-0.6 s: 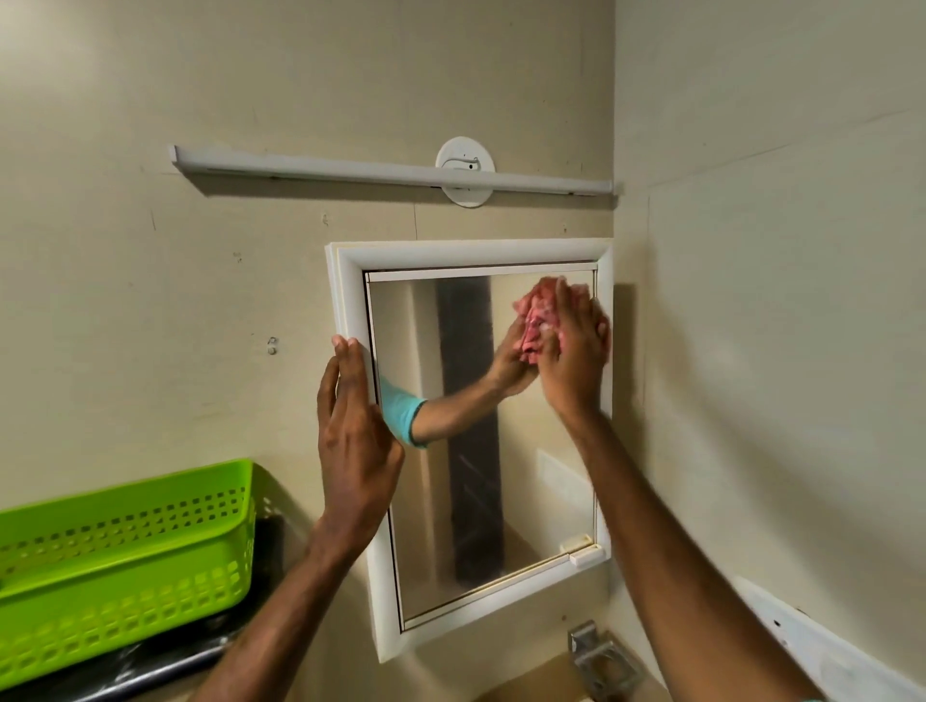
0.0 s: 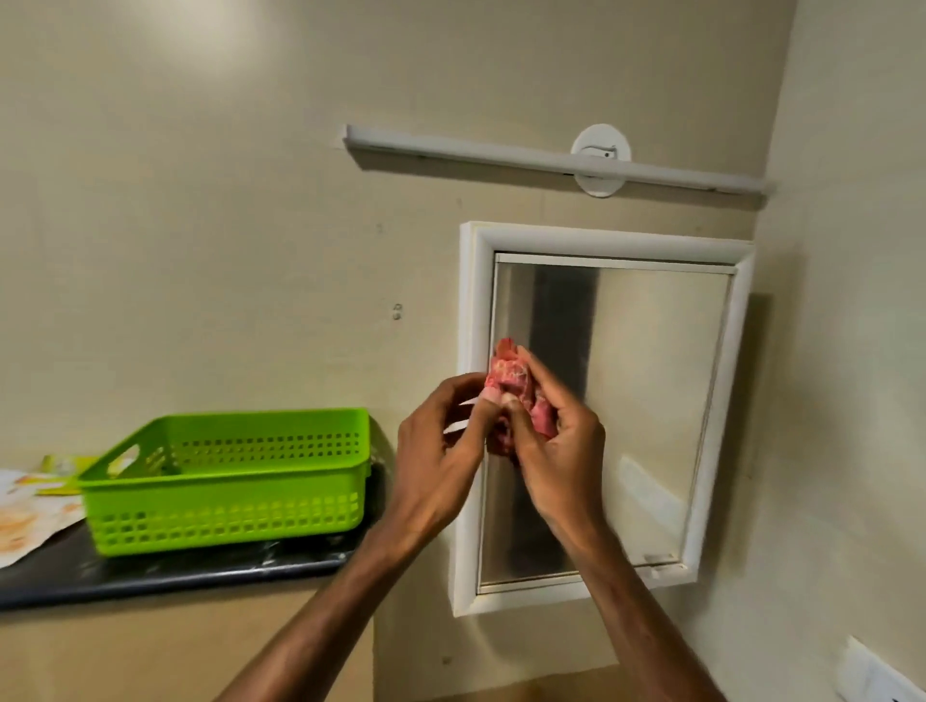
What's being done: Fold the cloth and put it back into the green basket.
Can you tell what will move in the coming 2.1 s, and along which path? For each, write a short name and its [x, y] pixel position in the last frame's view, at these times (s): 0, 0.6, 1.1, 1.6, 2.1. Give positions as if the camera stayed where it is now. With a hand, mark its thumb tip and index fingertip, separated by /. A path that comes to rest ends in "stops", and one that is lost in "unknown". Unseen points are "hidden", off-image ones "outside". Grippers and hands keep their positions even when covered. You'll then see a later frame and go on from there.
pink cloth: [515, 397] [343, 375] [358, 358] [342, 408] [353, 442]
left hand: [497, 390]/[501, 379] [315, 343]/[329, 360] [269, 394]/[248, 387] [245, 420]/[269, 402] [270, 429]/[288, 429]
right hand: [507, 401]/[525, 349] [373, 412]/[365, 339] [358, 328]/[362, 332] [373, 380]/[373, 383] [377, 429]/[396, 442]

